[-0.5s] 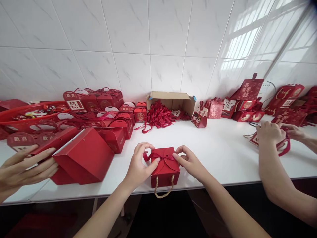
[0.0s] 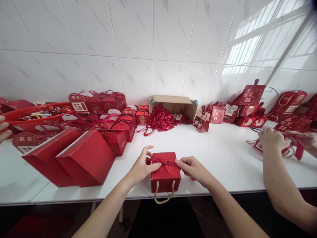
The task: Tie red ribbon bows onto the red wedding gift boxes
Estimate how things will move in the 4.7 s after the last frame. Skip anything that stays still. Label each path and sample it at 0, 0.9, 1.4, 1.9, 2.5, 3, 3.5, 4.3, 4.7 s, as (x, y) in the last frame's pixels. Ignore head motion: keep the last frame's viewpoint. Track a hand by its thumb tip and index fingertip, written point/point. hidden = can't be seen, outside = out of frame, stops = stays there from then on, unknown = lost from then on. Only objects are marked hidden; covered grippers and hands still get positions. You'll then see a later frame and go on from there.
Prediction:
red satin ribbon: (164, 163) (165, 162) (168, 162) (181, 152) (171, 154) (169, 158) (166, 156) stops
left hand: (160, 162)/(154, 148) (160, 161)/(153, 163) (155, 159)/(147, 152) (167, 154)/(169, 149) (167, 151)/(165, 154) (160, 153)/(155, 156) (158, 156)/(156, 158) (165, 154)/(164, 158) (163, 159)/(162, 161)
right hand: (175, 160)/(182, 172) (178, 159)/(185, 170) (185, 156)/(188, 169) (188, 154)/(185, 157) (172, 160)/(168, 156) (172, 159)/(169, 162) (169, 157)/(167, 159) (165, 158)/(164, 167) (166, 157)/(170, 154)

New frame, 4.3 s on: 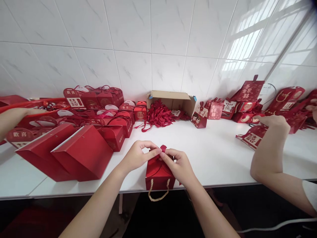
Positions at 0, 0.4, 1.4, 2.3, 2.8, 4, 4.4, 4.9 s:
red satin ribbon: (162, 151) (163, 150) (164, 157) (169, 150) (168, 154) (163, 157) (162, 156) (160, 161)
left hand: (161, 149)/(160, 153) (159, 154)/(159, 156) (160, 155)/(160, 158) (161, 149)/(161, 147) (164, 153)/(165, 155) (161, 150)/(164, 154) (161, 150)/(165, 152) (158, 154)/(159, 160)
right hand: (161, 153)/(160, 162) (162, 152)/(166, 149) (165, 155)/(163, 161) (171, 149)/(167, 154) (175, 155)/(171, 155) (173, 161)/(158, 160) (172, 164)/(156, 161) (176, 161)/(158, 169)

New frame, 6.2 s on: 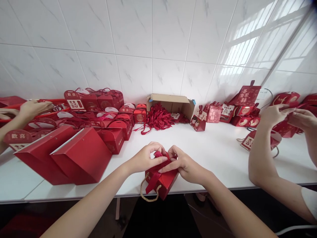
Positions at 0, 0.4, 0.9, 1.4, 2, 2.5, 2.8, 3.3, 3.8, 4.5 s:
red gift box with rope handle: (161, 178) (162, 178) (162, 178) (162, 179) (162, 178) (161, 178) (162, 178) (162, 179) (162, 175) (179, 158)
red satin ribbon: (159, 165) (165, 161) (167, 161) (168, 160) (167, 161) (167, 161) (168, 160) (169, 163) (166, 164) (181, 147)
left hand: (167, 159)/(164, 160) (168, 160)/(161, 162) (168, 159)/(164, 163) (168, 161)/(165, 163) (168, 162)/(166, 163) (168, 164)/(165, 162) (169, 162)/(166, 164) (170, 164)/(160, 167) (157, 150)/(158, 163) (154, 149)/(156, 142)
right hand: (175, 164)/(160, 173) (174, 158)/(170, 159) (174, 158)/(173, 158) (176, 156)/(175, 153) (177, 152)/(177, 156) (175, 154)/(174, 156) (173, 152)/(174, 158) (175, 152)/(176, 161) (179, 192)/(188, 159) (178, 170)/(202, 154)

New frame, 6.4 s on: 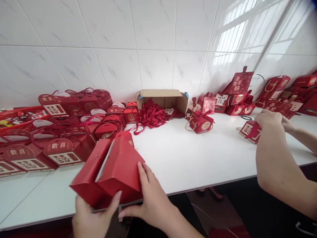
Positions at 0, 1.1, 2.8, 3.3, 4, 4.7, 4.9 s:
pair of tapered plain red boxes: (110, 172) (179, 131) (185, 113) stops
tapered plain red box: hidden hidden (62, 170) (62, 170) (159, 145) (168, 114) (172, 114)
right hand: (119, 221)/(140, 163) (179, 162)/(183, 149) (177, 132)/(180, 125) (177, 135)/(179, 130) stops

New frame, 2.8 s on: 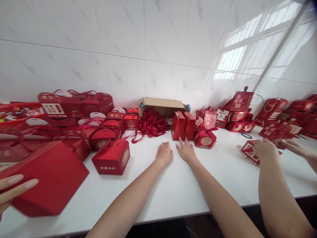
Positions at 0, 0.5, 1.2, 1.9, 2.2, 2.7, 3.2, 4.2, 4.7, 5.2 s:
tapered plain red box: (47, 178) (47, 178) (158, 158) (169, 125) (174, 125) stops
red satin ribbon: hidden hidden hidden hidden hidden (152, 131) (153, 151) outside hidden hidden
red gift box with gold emblem: (112, 158) (112, 158) (112, 158) (112, 158) (112, 158) (112, 158) (112, 158) (112, 158) (112, 158) (136, 188)
right hand: (177, 145)/(180, 137) (177, 147)/(179, 142) (178, 147)/(179, 142) (177, 146)/(178, 141) (177, 146)/(178, 141) (177, 146)/(179, 141) (177, 153)/(175, 153) outside unknown

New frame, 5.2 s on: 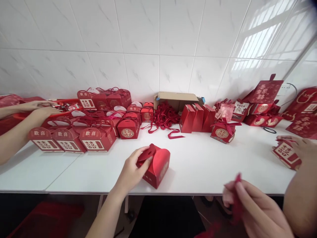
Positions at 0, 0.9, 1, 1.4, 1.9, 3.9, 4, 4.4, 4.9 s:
red satin ribbon: hidden (190, 196) (190, 195) (186, 194) (182, 194) hidden (206, 205) (190, 187) (186, 183)
red gift box with gold emblem: (155, 166) (170, 180) (170, 179) (170, 179) (167, 179) (167, 178) (166, 179) (165, 181) (169, 187)
left hand: (150, 156)/(150, 147) (168, 168)/(177, 165) (169, 166)/(176, 166) (168, 160)/(174, 160) (171, 155)/(177, 155) (155, 167)/(158, 162) (152, 162)/(154, 160) (149, 163)/(148, 158) (145, 165)/(146, 161)

